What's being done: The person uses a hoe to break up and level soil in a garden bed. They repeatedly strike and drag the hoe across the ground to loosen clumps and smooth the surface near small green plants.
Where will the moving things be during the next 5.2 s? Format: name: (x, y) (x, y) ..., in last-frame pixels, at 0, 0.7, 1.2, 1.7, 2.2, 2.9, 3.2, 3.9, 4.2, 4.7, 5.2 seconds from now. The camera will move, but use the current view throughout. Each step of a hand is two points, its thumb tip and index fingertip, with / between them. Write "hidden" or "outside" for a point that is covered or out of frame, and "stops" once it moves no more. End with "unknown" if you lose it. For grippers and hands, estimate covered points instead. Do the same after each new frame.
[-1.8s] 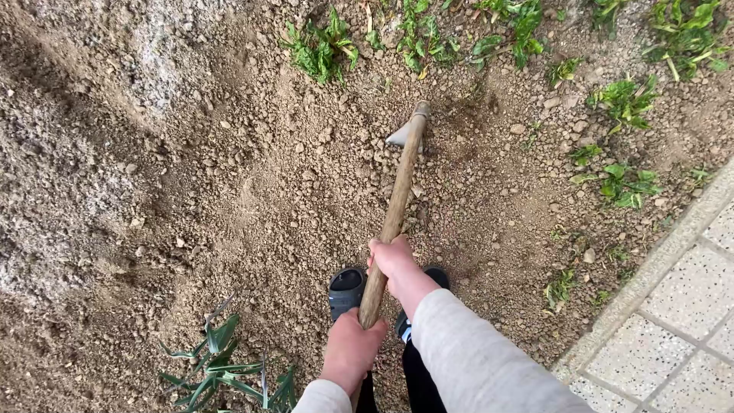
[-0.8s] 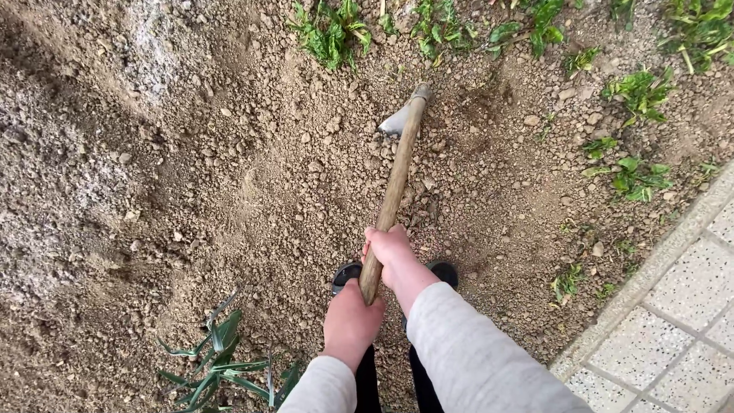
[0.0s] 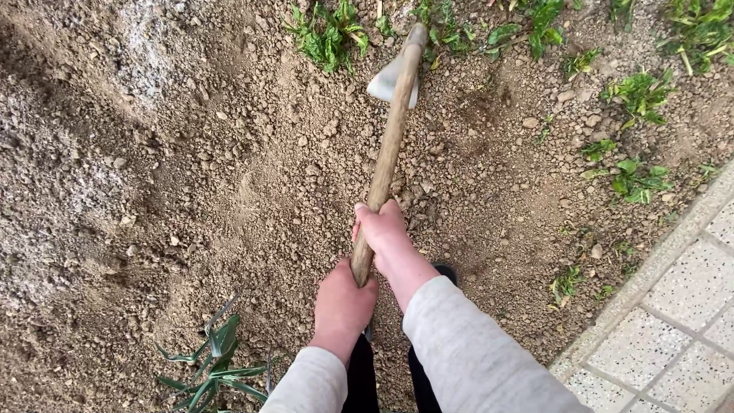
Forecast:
wooden-handled garden hoe: (390, 145) (448, 145) (446, 193) (527, 175) (498, 208) (607, 178) (544, 207) (604, 188) (554, 198) (549, 207) (644, 189)
left hand: (370, 283)/(365, 277) (373, 303)/(362, 287) (382, 327)/(370, 310) (429, 316)/(421, 291) (438, 334)/(425, 317) (485, 308)/(475, 294) (468, 323)/(462, 312) (488, 309)/(481, 295) (495, 307)/(467, 303) (504, 303)/(470, 311) (558, 291)/(519, 287)
right hand: (359, 205)/(365, 210) (394, 197)/(404, 199) (415, 213)/(418, 215) (487, 197)/(490, 200) (466, 232)/(465, 236) (553, 204)/(562, 206) (510, 226)/(509, 230) (559, 208)/(565, 213) (519, 221)/(520, 227) (514, 225)/(513, 231) (601, 201)/(596, 211)

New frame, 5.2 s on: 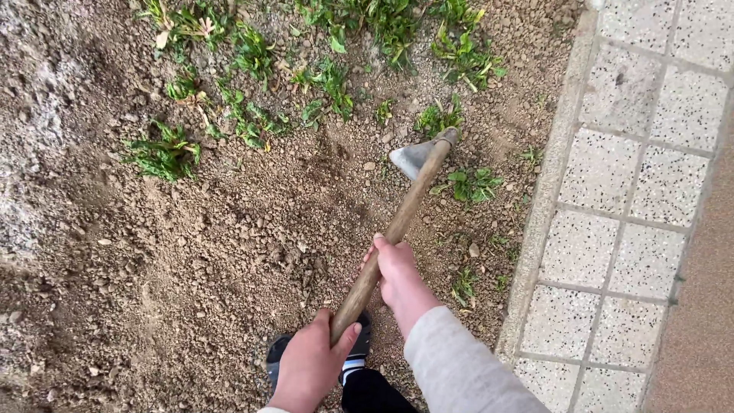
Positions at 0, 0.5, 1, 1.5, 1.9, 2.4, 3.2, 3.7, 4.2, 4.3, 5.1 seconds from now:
wooden-handled garden hoe: (404, 217) (375, 267) (400, 215) (369, 250) (399, 236) (380, 254) (395, 234) (400, 232) (412, 251) (419, 251) (429, 261)
left hand: (358, 326)/(335, 331) (335, 364)/(316, 379) (353, 331)/(334, 348) (338, 351)/(320, 371) (351, 351)/(329, 364) (349, 351)/(329, 369) (369, 329)/(352, 350) (373, 327)/(355, 351) (393, 365)/(380, 388) (402, 365)/(388, 390) (431, 370)/(421, 391)
right hand: (375, 237)/(376, 245) (349, 286)/(351, 293) (368, 245)/(374, 251) (344, 279)/(349, 283) (363, 276)/(368, 276) (354, 286)/(357, 289) (370, 272)/(381, 269) (372, 269)/(382, 268) (386, 296)/(391, 298) (396, 296)/(400, 297) (412, 308)/(416, 309)

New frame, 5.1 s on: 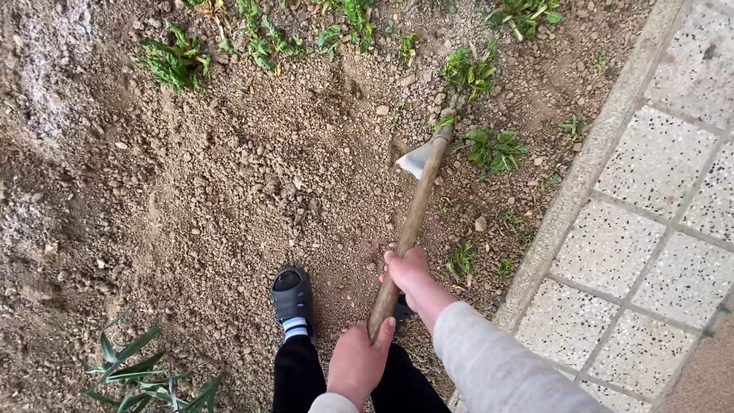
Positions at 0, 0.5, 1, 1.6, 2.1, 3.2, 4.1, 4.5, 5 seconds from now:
wooden-handled garden hoe: (417, 209) (418, 177) (399, 181) (394, 190) (419, 197) (382, 199) (377, 202) (379, 189) (367, 192)
left hand: (391, 319)/(378, 339) (399, 272)/(379, 298) (383, 288)/(372, 311) (374, 288)/(363, 319) (377, 301)/(358, 324) (348, 307)/(335, 325) (341, 302)/(329, 319) (328, 299)/(312, 319) (329, 284)/(314, 300)
right hand: (387, 253)/(392, 256) (393, 215)/(392, 218) (374, 227)/(375, 231) (369, 231)/(368, 235) (384, 241)/(384, 244) (348, 243)/(355, 244) (343, 244)/(344, 248) (336, 234)/(336, 237) (335, 226)/(334, 231)

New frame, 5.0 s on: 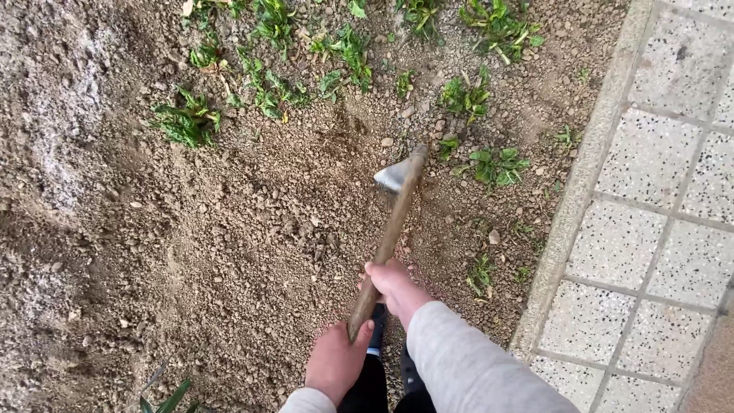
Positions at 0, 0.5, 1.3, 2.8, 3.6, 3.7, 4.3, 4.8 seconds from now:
wooden-handled garden hoe: (392, 228) (399, 199) (382, 177) (391, 179) (405, 183) (408, 184) (419, 189) (473, 170)
left hand: (371, 323)/(356, 339) (366, 305)/(351, 327) (361, 284)/(350, 309) (371, 276)/(358, 298) (381, 276)/(367, 300) (385, 279)/(372, 304) (407, 286)/(394, 309) (444, 293)/(424, 303)
right hand: (366, 265)/(366, 270) (365, 244)/(370, 245) (353, 229)/(358, 227) (363, 228)/(369, 226) (375, 227)/(376, 230) (379, 229)/(382, 229) (396, 236)/(402, 233) (440, 231)/(448, 226)

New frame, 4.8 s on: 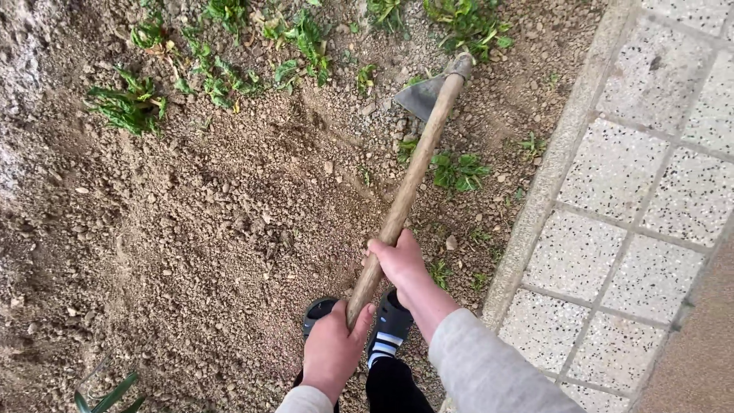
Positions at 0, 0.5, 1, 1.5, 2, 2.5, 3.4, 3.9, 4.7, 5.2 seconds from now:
wooden-handled garden hoe: (412, 180) (435, 199) (496, 170) (502, 206) (556, 194) (531, 230) (500, 251) (463, 271) (405, 258) (370, 278)
left hand: (372, 307)/(356, 314) (407, 301)/(392, 318) (452, 283)/(428, 297) (468, 296)/(442, 310) (505, 287)/(478, 297) (483, 313)/(456, 323) (459, 338)/(432, 347) (432, 362)/(413, 377) (386, 366)/(372, 381) (344, 401)/outside
right hand: (371, 243)/(381, 237) (404, 245)/(409, 244) (455, 223)/(458, 217) (461, 242)/(461, 243) (512, 221)/(516, 226) (487, 254)/(488, 257) (462, 274)/(463, 276) (430, 296)/(433, 298) (377, 295)/(382, 299) (340, 321)/(346, 322)

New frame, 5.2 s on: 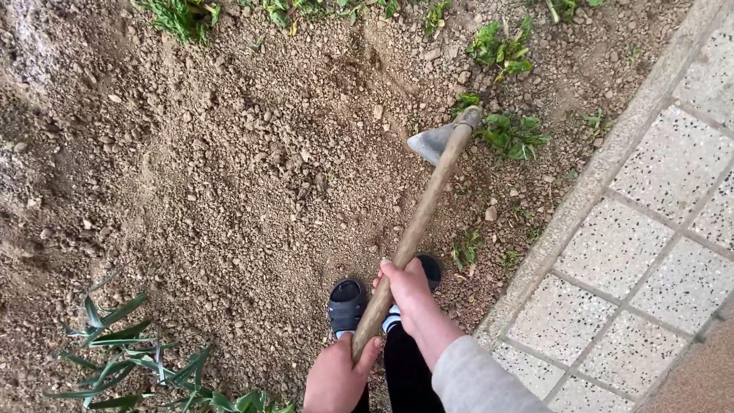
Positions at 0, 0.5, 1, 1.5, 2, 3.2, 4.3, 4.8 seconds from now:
wooden-handled garden hoe: (420, 221) (387, 201) (357, 219) (349, 183) (303, 232) (288, 159) (299, 145) (288, 173)
left hand: (377, 340)/(358, 354) (361, 311)/(347, 324) (336, 342)/(326, 355) (334, 307)/(326, 321) unknown
right hand: (382, 261)/(389, 263) (358, 241)/(361, 245) (329, 265)/(339, 266) (324, 236)/(330, 236) (287, 275)/(295, 272) (278, 211)/(286, 212) (286, 195)/(293, 197) (278, 218)/(283, 223)

